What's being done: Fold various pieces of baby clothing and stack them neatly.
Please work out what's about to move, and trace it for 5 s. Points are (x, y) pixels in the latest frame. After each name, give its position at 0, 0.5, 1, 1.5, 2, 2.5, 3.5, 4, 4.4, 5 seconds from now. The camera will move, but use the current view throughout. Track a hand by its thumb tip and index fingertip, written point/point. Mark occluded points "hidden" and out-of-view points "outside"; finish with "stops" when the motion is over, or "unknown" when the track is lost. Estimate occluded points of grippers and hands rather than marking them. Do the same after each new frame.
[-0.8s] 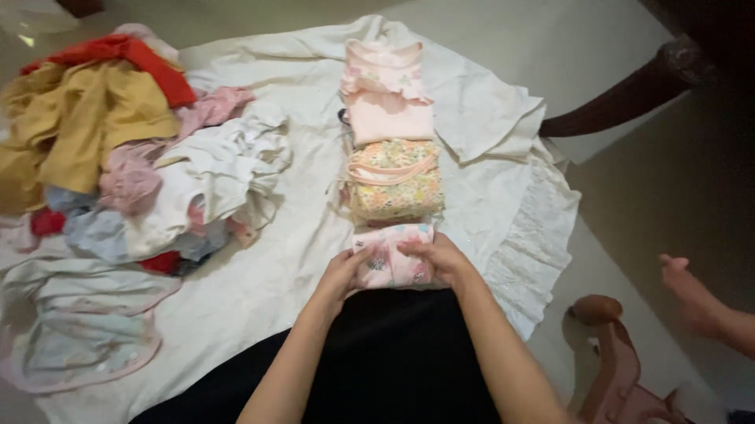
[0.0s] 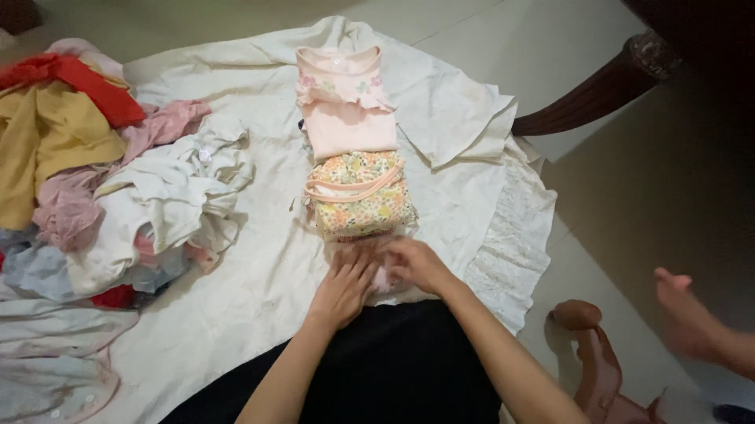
pink printed baby garment: (373, 266) (377, 265) (350, 275) stops
white baby garment with colorful prints: (172, 188) (172, 188) (172, 188) (168, 173) (0, 108) outside (101, 330) (98, 289) (68, 313) (72, 329)
left hand: (374, 286)/(374, 260) (364, 284)/(371, 255) (258, 250)/(241, 230) (173, 203)/(159, 201) outside unknown
right hand: (393, 266)/(384, 248) (395, 283)/(376, 232) (328, 265)/(331, 243) (218, 218)/(216, 179) (147, 84)/(136, 76) (53, 4)/outside (73, 234)/(42, 221) (126, 211)/(94, 201) (148, 219)/(144, 212) (195, 152)/(192, 123)

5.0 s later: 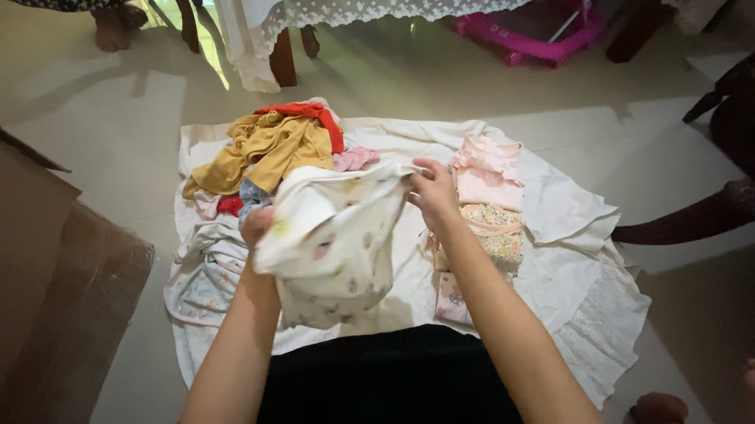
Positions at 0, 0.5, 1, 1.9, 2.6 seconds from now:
white baby garment with colorful prints: (334, 241) (327, 238) (360, 252) (351, 230) (366, 206)
left hand: (284, 221)/(310, 180) (223, 205)/(259, 192) (310, 252)/(328, 230) (344, 186)/(352, 168) (343, 192)/(342, 179)
right hand: (410, 177)/(413, 161) (418, 183)/(414, 203) (426, 159)/(414, 186) (351, 192)/(347, 171) (403, 140)/(395, 131)

